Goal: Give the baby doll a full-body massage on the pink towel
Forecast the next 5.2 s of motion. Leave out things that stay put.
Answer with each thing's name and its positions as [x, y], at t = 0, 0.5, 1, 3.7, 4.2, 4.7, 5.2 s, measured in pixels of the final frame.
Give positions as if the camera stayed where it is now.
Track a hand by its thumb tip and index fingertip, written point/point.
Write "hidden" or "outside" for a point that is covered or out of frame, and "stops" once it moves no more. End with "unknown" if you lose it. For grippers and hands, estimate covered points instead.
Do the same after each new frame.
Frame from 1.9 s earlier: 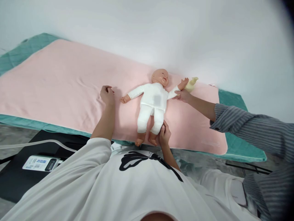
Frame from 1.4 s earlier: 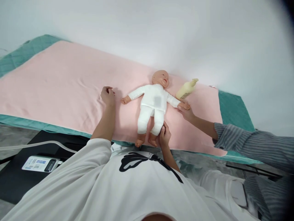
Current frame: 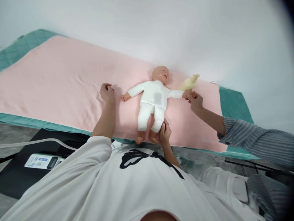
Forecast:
left hand: [108, 87]/[111, 86] [108, 87]/[111, 86] [108, 87]/[111, 86] [130, 65]/[131, 62] [160, 65]/[159, 68] [158, 64]/[155, 68] [158, 67]/[153, 68]

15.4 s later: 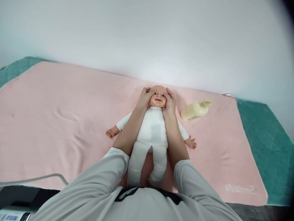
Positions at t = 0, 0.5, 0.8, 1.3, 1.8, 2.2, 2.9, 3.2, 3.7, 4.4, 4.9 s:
left hand: [155, 89]/[152, 89] [153, 90]/[153, 88] [152, 90]/[152, 87] [155, 96]/[153, 88] [156, 105]/[149, 89] [156, 104]/[149, 89] [154, 104]/[149, 89] [156, 104]/[150, 89] [157, 105]/[150, 89] [154, 102]/[150, 89] [157, 105]/[150, 89]
right hand: [164, 92]/[166, 88] [166, 94]/[167, 87] [166, 95]/[167, 89] [160, 99]/[166, 90] [156, 106]/[165, 92] [158, 104]/[166, 92] [163, 104]/[167, 93] [158, 105]/[167, 92] [157, 105]/[167, 92] [163, 103]/[167, 93] [160, 105]/[167, 93]

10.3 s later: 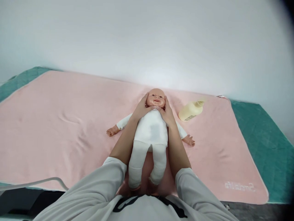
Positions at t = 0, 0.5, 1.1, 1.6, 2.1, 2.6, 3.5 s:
right hand: [156, 105]/[165, 95] [161, 104]/[165, 95] [158, 106]/[165, 96] [156, 105]/[165, 95] [160, 105]/[165, 96] stops

